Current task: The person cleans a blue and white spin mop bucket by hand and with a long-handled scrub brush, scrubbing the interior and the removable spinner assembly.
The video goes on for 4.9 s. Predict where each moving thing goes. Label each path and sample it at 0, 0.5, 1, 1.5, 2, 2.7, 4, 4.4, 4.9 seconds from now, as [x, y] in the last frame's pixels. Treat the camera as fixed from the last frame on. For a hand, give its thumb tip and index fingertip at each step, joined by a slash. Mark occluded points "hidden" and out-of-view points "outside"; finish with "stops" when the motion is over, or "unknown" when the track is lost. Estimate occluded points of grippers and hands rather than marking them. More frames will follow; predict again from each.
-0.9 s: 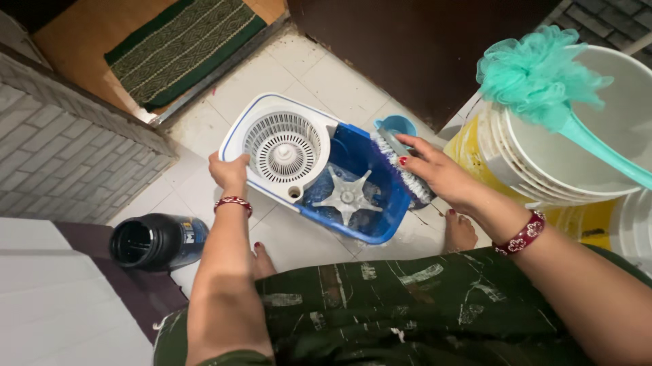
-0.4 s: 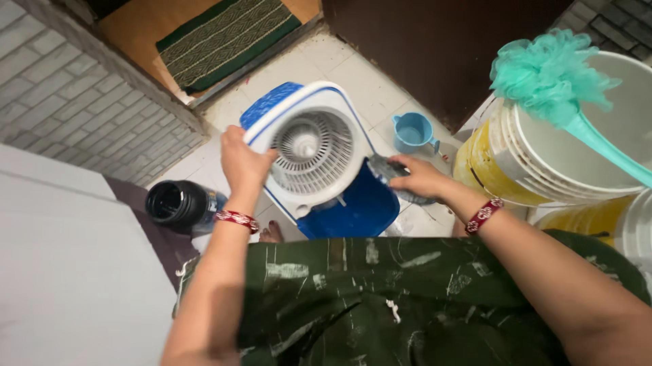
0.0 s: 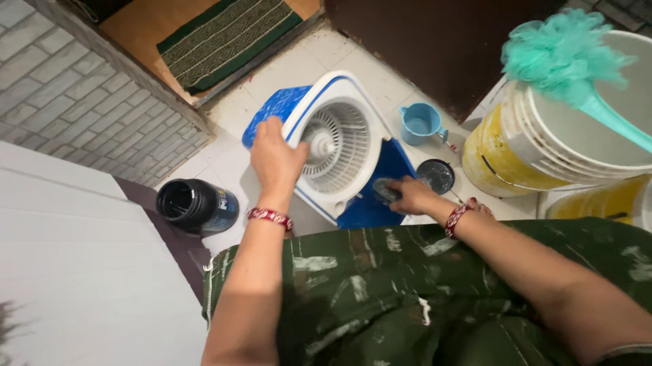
blue and white spin mop bucket: [331, 155] [311, 116] [315, 107] [322, 117] [331, 117] [332, 161] [325, 184] [325, 184] [329, 190]
grey scrub brush with white bristles: [386, 190] [369, 166] [361, 182] [353, 198] [372, 192] hidden hidden hidden hidden
left hand: [303, 143]/[282, 128] [283, 105]/[265, 91] [296, 107]/[279, 86] [300, 107]/[286, 85] [304, 103]/[291, 82] [264, 165]/[246, 163] [340, 168]/[338, 177] [341, 172]/[338, 181] [342, 171]/[329, 172]
right hand: [393, 208]/[388, 182] [373, 185]/[367, 164] [364, 194]/[359, 175] [364, 210]/[359, 189] [379, 209]/[376, 188] [406, 210]/[412, 195] [365, 169]/[367, 170] stops

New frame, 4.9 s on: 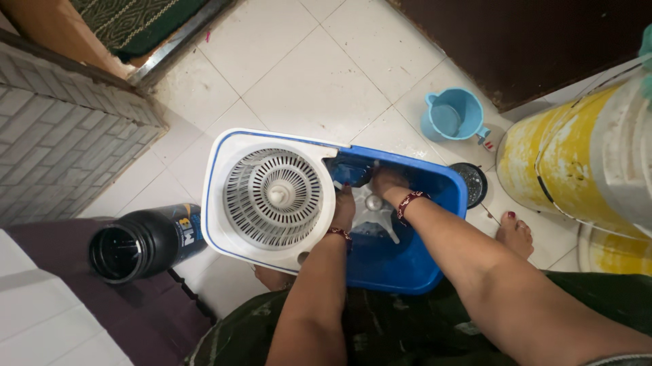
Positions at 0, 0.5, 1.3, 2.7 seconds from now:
left hand: [347, 183]/[328, 181] [353, 201]/[336, 189] [387, 237]/[400, 214] [379, 258]/[390, 221]
right hand: [372, 173]/[378, 172] [376, 191]/[379, 181] [437, 218]/[412, 203] [425, 210]/[397, 192]

